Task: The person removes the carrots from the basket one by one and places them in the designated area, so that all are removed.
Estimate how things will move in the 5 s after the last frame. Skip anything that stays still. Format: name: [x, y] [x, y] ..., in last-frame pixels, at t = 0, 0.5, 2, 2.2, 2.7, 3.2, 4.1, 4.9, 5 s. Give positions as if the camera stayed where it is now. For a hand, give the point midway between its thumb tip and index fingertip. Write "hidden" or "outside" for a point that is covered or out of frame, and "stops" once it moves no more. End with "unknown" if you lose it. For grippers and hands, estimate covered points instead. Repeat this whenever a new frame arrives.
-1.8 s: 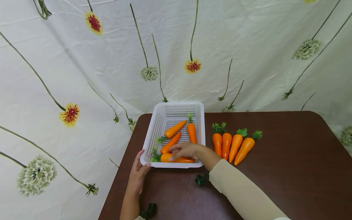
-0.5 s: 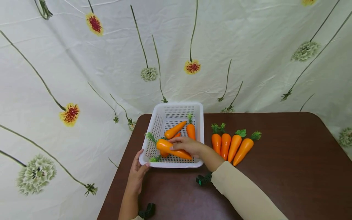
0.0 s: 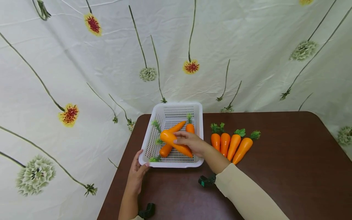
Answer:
light orange toy carrot: [175, 142] [183, 137] [223, 141] [230, 143] [246, 147] [254, 150] [249, 150] stops
right hand: [166, 137] [175, 132] [216, 135] [224, 136] [242, 140] [252, 144] [247, 146] [249, 145] [250, 144]

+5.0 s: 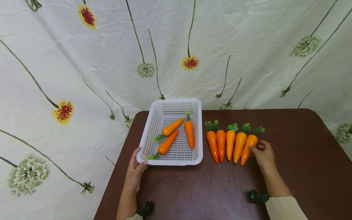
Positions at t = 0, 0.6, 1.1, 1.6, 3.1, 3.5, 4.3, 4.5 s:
right hand: [249, 142] [248, 135] [241, 132] [230, 132] [192, 133] [185, 132] [177, 127] [176, 126]

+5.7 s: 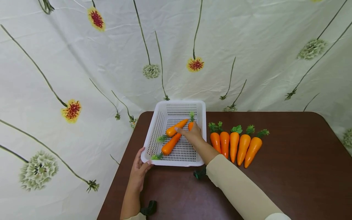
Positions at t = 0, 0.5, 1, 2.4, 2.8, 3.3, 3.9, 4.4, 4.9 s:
deep orange toy carrot: [192, 131] [191, 134] [185, 134] [185, 134] [186, 135] [185, 132] [182, 132] [176, 130] [175, 128]
right hand: [180, 124] [179, 126] [173, 129] [170, 139] [171, 140] [171, 136] [172, 135] stops

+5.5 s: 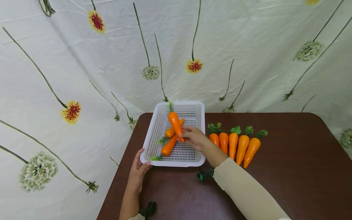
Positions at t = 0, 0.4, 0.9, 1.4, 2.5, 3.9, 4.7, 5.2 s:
deep orange toy carrot: [176, 125] [183, 125] [196, 126] [213, 130] [250, 138] [263, 154] stops
right hand: [173, 130] [178, 131] [189, 133] [205, 137] [240, 143] [258, 153] [257, 150] [259, 150]

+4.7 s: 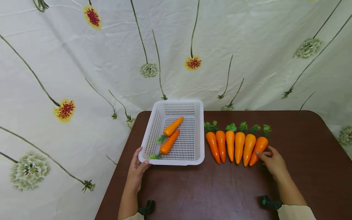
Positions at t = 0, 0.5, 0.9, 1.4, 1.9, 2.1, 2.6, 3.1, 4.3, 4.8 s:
right hand: [256, 148] [258, 148] [257, 149] [259, 149] [254, 144] [249, 142] [237, 139] [227, 134] [195, 128] [185, 120]

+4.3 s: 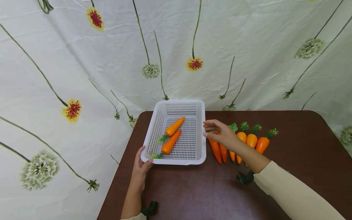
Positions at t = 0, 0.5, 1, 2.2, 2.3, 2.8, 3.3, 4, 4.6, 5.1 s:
right hand: [197, 128] [187, 120] [177, 115] [157, 121] [158, 122] [156, 128] [153, 136] [156, 144] [161, 148] [162, 147]

